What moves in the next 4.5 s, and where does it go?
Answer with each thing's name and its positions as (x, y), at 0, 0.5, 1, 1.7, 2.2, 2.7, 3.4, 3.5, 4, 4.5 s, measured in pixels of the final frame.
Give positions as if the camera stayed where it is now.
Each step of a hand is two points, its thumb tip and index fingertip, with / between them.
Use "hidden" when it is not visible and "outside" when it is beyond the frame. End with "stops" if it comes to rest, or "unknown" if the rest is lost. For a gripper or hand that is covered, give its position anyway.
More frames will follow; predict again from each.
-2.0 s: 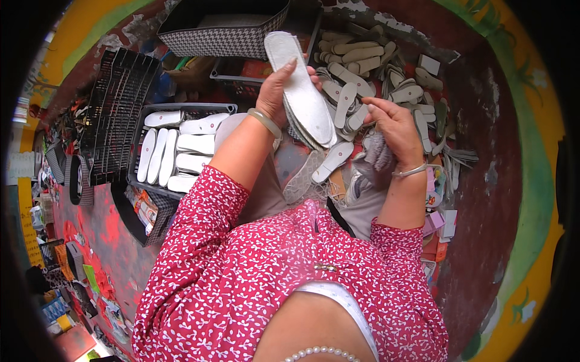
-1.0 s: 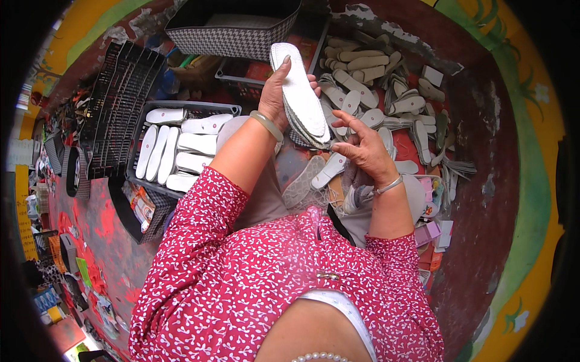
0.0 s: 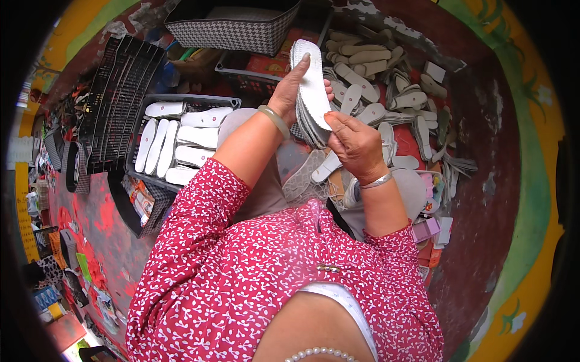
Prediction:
stack of white insoles: (312, 92) (302, 91) (334, 58) (298, 74) (319, 85) (319, 89) (316, 95) (309, 92) (299, 89) (272, 103)
grey cloth rag: (352, 174) (343, 166) (334, 159) (335, 161) (344, 165) (347, 167) (348, 170) (348, 171) (343, 164) (320, 181)
left hand: (307, 57)/(325, 79) (293, 58)/(299, 71) (304, 59)/(326, 47) (308, 74)/(308, 54) (335, 102)/(339, 87) (321, 76)/(328, 61) (322, 83)/(325, 70) (311, 74)/(314, 63) (283, 69)/(280, 54) (243, 98)/(245, 76)
right hand: (333, 133)/(327, 116) (323, 134)/(327, 106) (369, 101)/(357, 101) (336, 114)/(332, 101) (319, 138)/(341, 94) (320, 143)/(331, 118) (322, 146)/(339, 109) (320, 140)/(335, 106) (340, 117)/(336, 110) (340, 129)/(314, 133)

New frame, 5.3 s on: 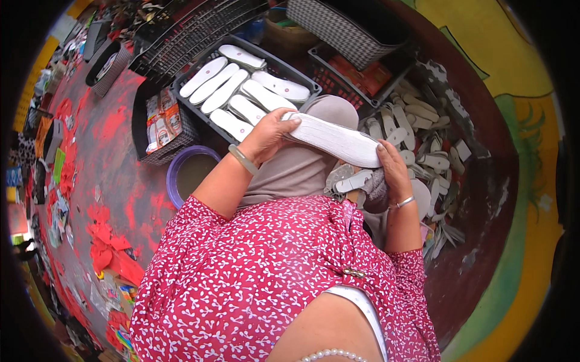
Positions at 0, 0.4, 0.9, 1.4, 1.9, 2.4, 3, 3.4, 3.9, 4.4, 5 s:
stack of white insoles: (333, 140) (332, 140) (327, 139) (338, 139) (357, 167) (361, 162) (357, 125) (366, 127) (316, 80) (253, 98) (266, 101)
grey cloth rag: (374, 188) (376, 189) (368, 187) (375, 188) (410, 202) (407, 201) (370, 200) (369, 201) (363, 186) (375, 186) (374, 187)
left hand: (297, 119)/(302, 113) (294, 121)/(297, 112) (292, 125)/(295, 113) (300, 130)/(302, 112) (347, 193)/(369, 162) (372, 162)/(378, 151) (358, 116)/(363, 107) (356, 122)/(358, 108) (303, 82)/(305, 66) (242, 98)/(247, 92) (252, 106)/(255, 105)
right hand: (379, 145)/(374, 141) (392, 142)/(375, 141) (373, 153)/(369, 144) (385, 156)/(382, 145) (409, 173)/(409, 157) (412, 159)/(413, 135) (360, 158)/(352, 148) (359, 162)/(351, 150) (353, 140)/(347, 130) (372, 145)/(363, 145) (374, 147)/(364, 148)

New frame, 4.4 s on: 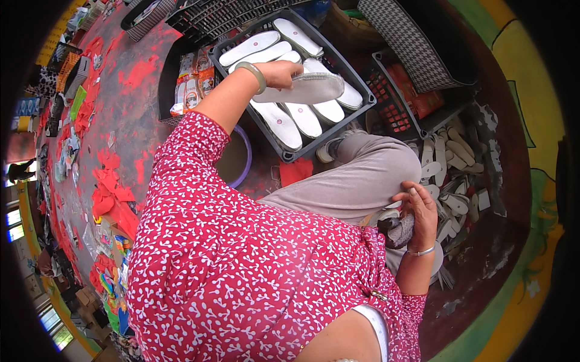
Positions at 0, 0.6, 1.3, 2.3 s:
stack of white insoles: (302, 89) (314, 94) stops
left hand: (290, 87)/(298, 81) (298, 97)/(302, 97) (293, 111)/(299, 109) (299, 126)/(302, 114)

